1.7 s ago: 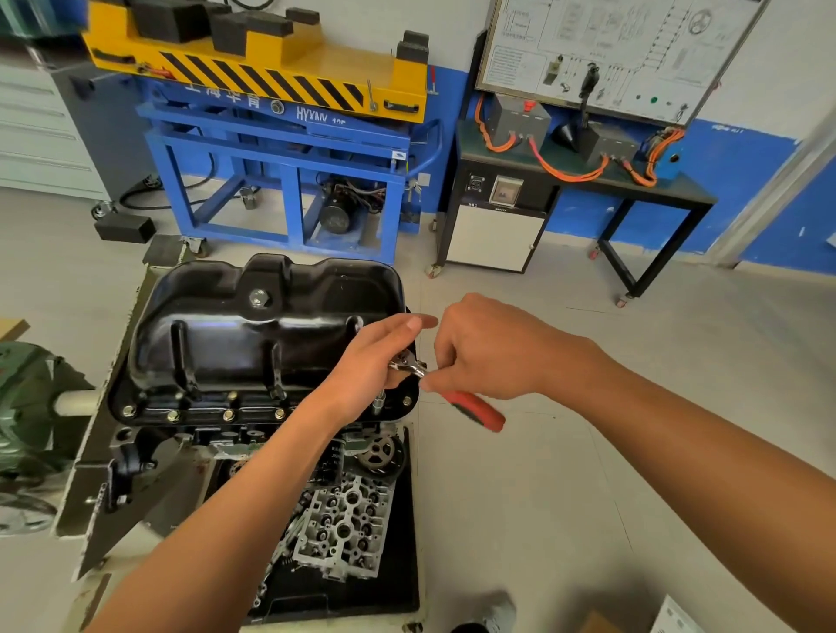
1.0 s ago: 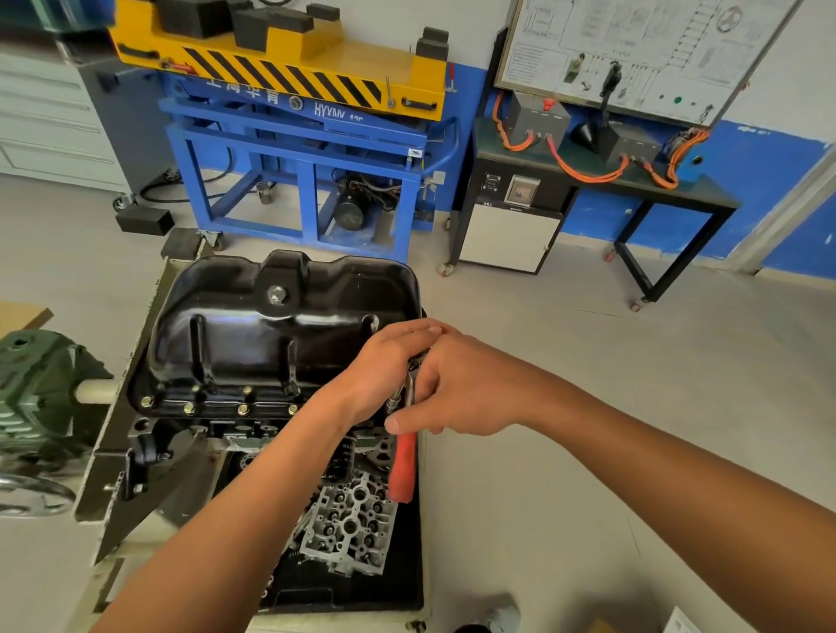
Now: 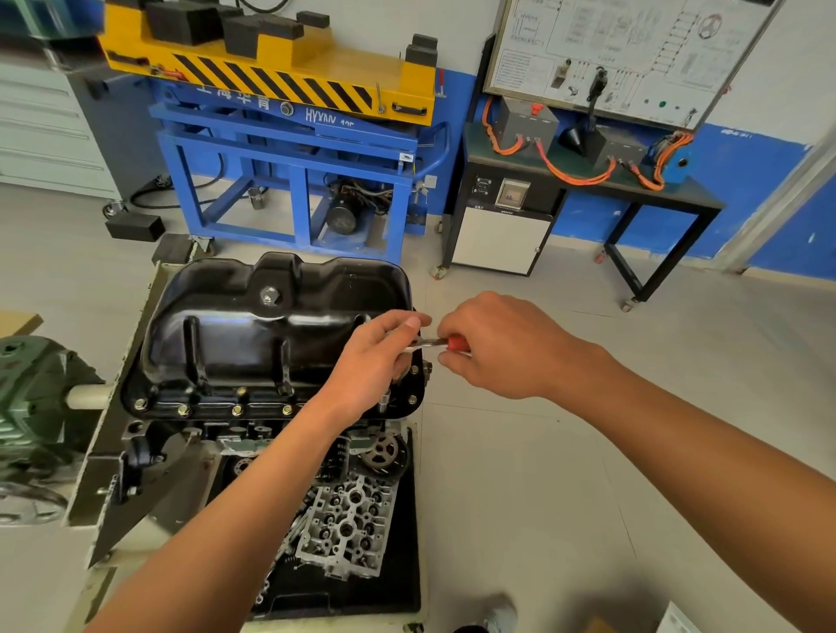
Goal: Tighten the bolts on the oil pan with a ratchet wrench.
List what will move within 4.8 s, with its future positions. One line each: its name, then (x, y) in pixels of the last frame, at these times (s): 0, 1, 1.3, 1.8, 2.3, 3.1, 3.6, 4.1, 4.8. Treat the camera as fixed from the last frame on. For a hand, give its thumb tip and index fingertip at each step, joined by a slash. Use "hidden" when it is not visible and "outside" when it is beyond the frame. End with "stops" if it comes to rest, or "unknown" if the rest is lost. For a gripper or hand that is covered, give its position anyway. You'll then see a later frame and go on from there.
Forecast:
ratchet wrench with red handle: (447, 343) (452, 407) (441, 344) (443, 366) (386, 425) (438, 335) (431, 418) (384, 437) (431, 337)
left hand: (410, 320)/(430, 322) (423, 335)/(448, 330) (436, 337)/(459, 337) (417, 322)/(434, 324) (417, 329)/(442, 333) (425, 319)/(451, 333) (418, 328)/(437, 331) (411, 347)/(433, 341) (420, 326)/(447, 329)
right hand: (437, 350)/(444, 350) (427, 409)/(468, 412) (462, 338)/(456, 342) (435, 373)/(463, 378) (344, 424)/(409, 440) (461, 322)/(459, 328) (415, 409)/(474, 417) (368, 422)/(413, 444) (446, 327)/(446, 337)

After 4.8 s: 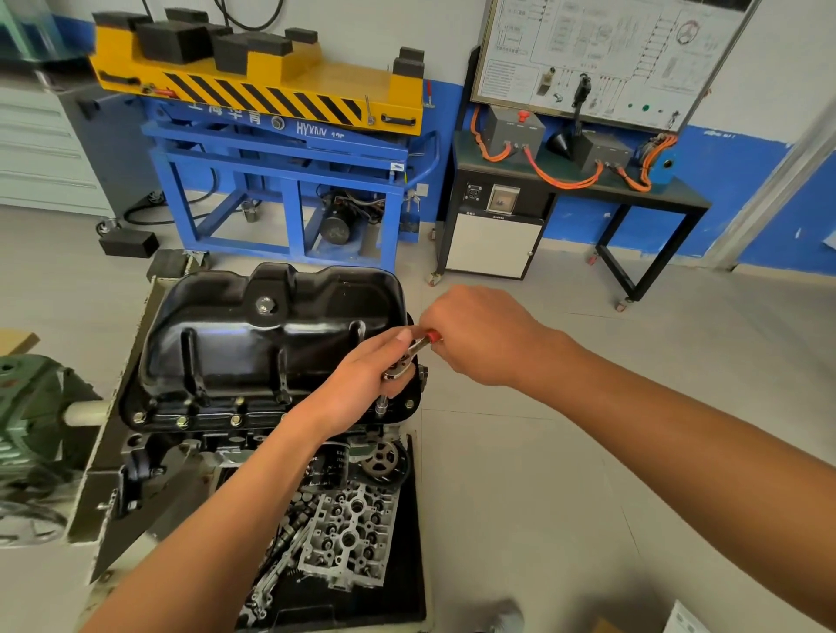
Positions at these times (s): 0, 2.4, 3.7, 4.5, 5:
ratchet wrench with red handle: (425, 341) (371, 451) (396, 443) (422, 338) (430, 416)
left hand: (413, 329)/(440, 332) (404, 353)/(431, 357) (420, 339)/(446, 354) (420, 334)/(437, 372) (412, 331)/(433, 337)
right hand: (439, 330)/(439, 340) (346, 421)/(384, 448) (378, 420)/(418, 449) (439, 322)/(442, 332) (409, 405)/(462, 419)

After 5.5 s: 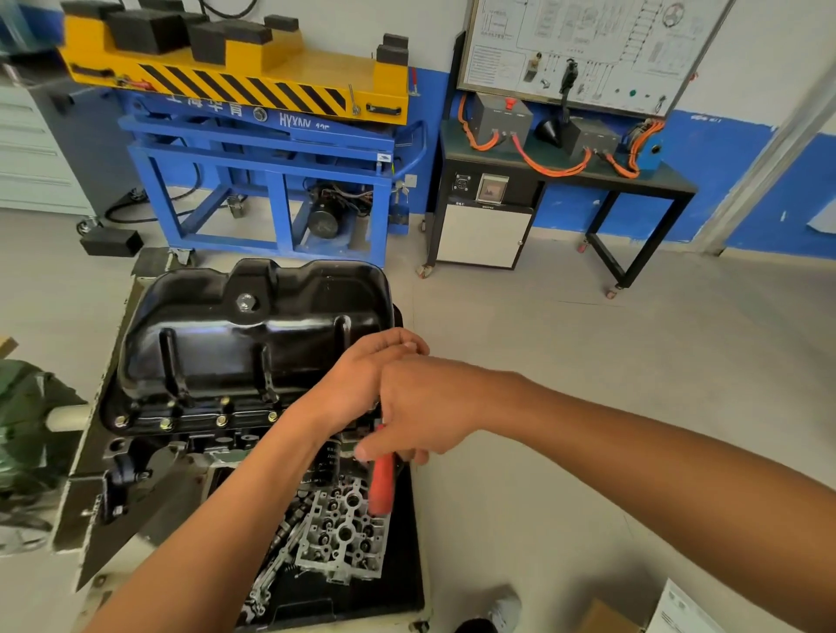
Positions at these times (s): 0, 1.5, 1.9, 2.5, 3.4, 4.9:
ratchet wrench with red handle: (383, 450) (349, 449) (433, 405) (418, 329) (379, 436) (368, 438)
right hand: (357, 452)/(401, 456) (333, 431)/(374, 446) (427, 434)/(456, 411) (416, 335)/(430, 328) (352, 440)/(391, 451) (339, 430)/(372, 451)

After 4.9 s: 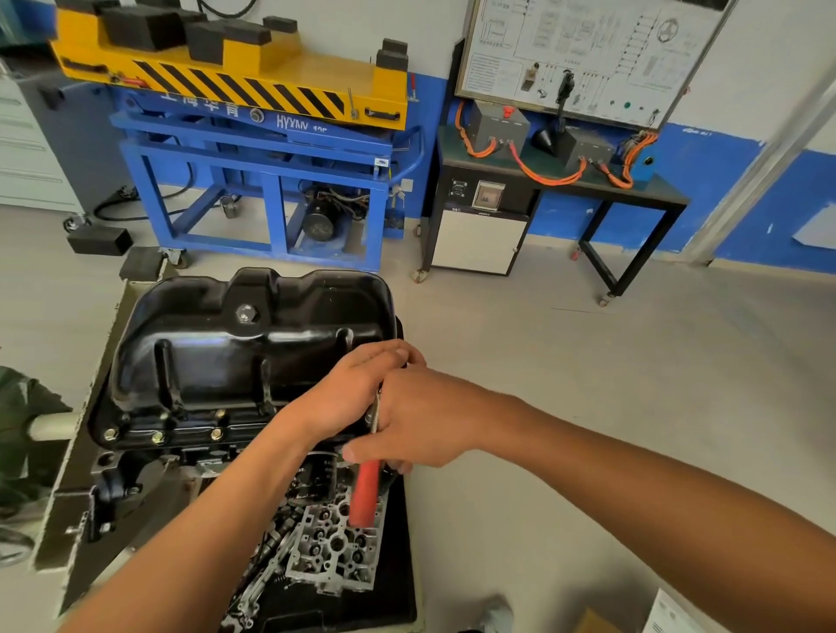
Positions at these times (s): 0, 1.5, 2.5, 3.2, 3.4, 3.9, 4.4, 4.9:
ratchet wrench with red handle: (371, 457) (394, 459) (426, 416) (418, 382) (398, 353) (415, 369) (411, 403) (387, 411)
left hand: (401, 354)/(432, 357) (399, 357)/(424, 364) (408, 331)/(422, 323) (405, 355)/(430, 360) (400, 333)/(417, 356) (405, 338)/(415, 334) (412, 343)/(415, 373) (404, 353)/(421, 364)
right hand: (343, 449)/(377, 472) (368, 454)/(411, 448) (389, 405)/(446, 400) (420, 397)/(446, 390) (408, 336)/(413, 345) (398, 370)/(426, 375) (403, 412)/(398, 432) (372, 413)/(363, 438)

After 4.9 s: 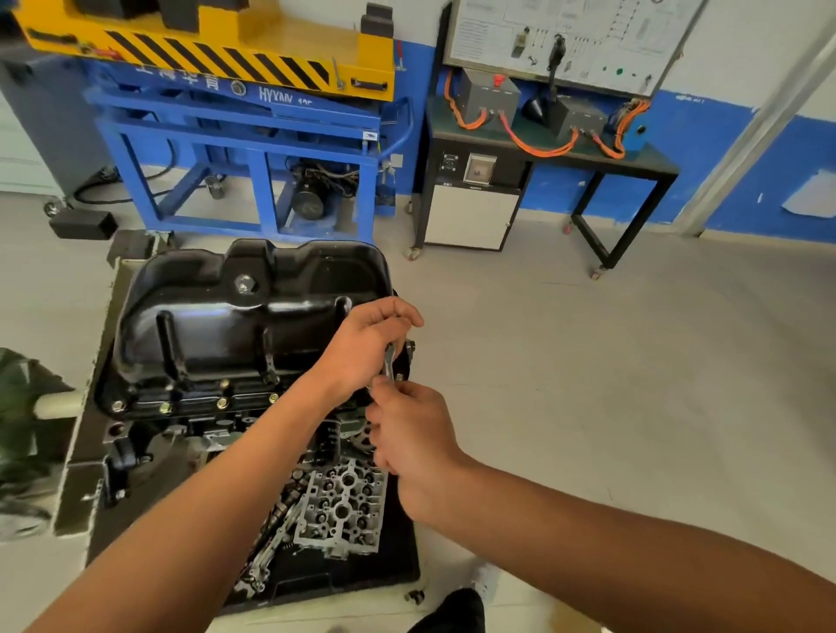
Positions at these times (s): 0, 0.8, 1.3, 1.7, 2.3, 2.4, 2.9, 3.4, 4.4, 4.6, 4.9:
ratchet wrench with red handle: (388, 373) (365, 348) (376, 331) (319, 432) (349, 310) (342, 308) (321, 417) (358, 398) (330, 414) (287, 404) (316, 400)
left hand: (403, 319)/(420, 329) (334, 297)/(351, 331) (339, 300)/(364, 318) (357, 323)/(371, 328) (350, 299)/(373, 314) (362, 309)/(367, 328) (349, 313)/(361, 324) (346, 316)/(361, 317) (342, 314)/(366, 314) (344, 311)/(369, 317) (336, 305)/(366, 319)
right hand: (374, 375)/(366, 398) (345, 353)/(381, 372) (360, 334)/(362, 334) (278, 429)/(352, 449) (375, 303)/(368, 317) (367, 309)/(362, 321) (299, 401)/(321, 418) (331, 403)/(370, 402) (305, 408)/(364, 424) (241, 418)/(278, 463) (283, 421)/(328, 439)

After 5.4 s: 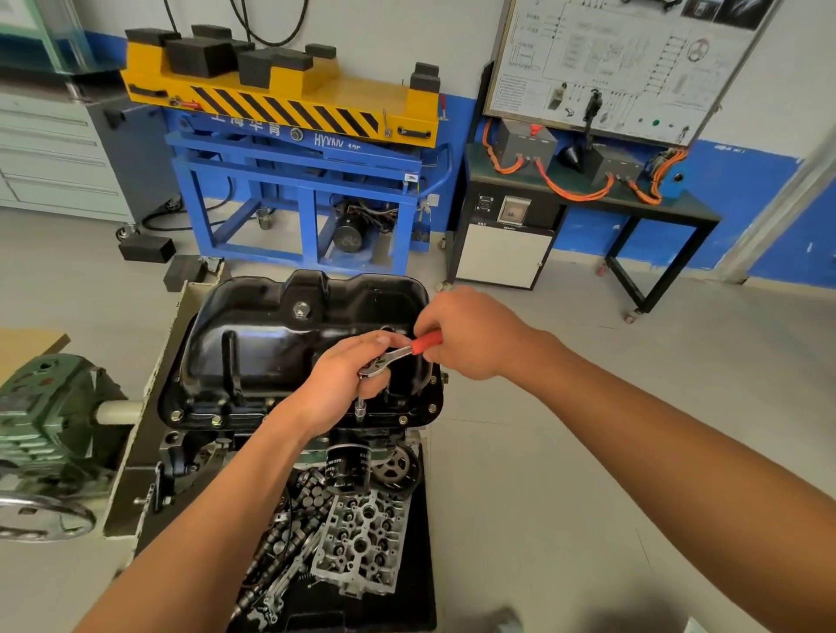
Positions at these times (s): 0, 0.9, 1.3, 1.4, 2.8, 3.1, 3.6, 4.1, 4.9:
ratchet wrench with red handle: (413, 347) (352, 417) (349, 426) (368, 431) (367, 421) (359, 425) (420, 363) (408, 343) (366, 438)
left hand: (383, 337)/(415, 347) (384, 326)/(400, 339) (390, 338)/(408, 353) (394, 342)/(413, 356) (390, 328)/(404, 347) (385, 330)/(406, 357) (384, 336)/(410, 353) (391, 331)/(410, 331) (377, 339)/(403, 353)
right hand: (425, 349)/(418, 351) (332, 391)/(376, 429) (331, 411)/(364, 444) (349, 420)/(379, 443) (338, 418)/(407, 439) (326, 441)/(397, 455) (436, 360)/(436, 360) (415, 342)/(422, 342) (333, 430)/(384, 430)

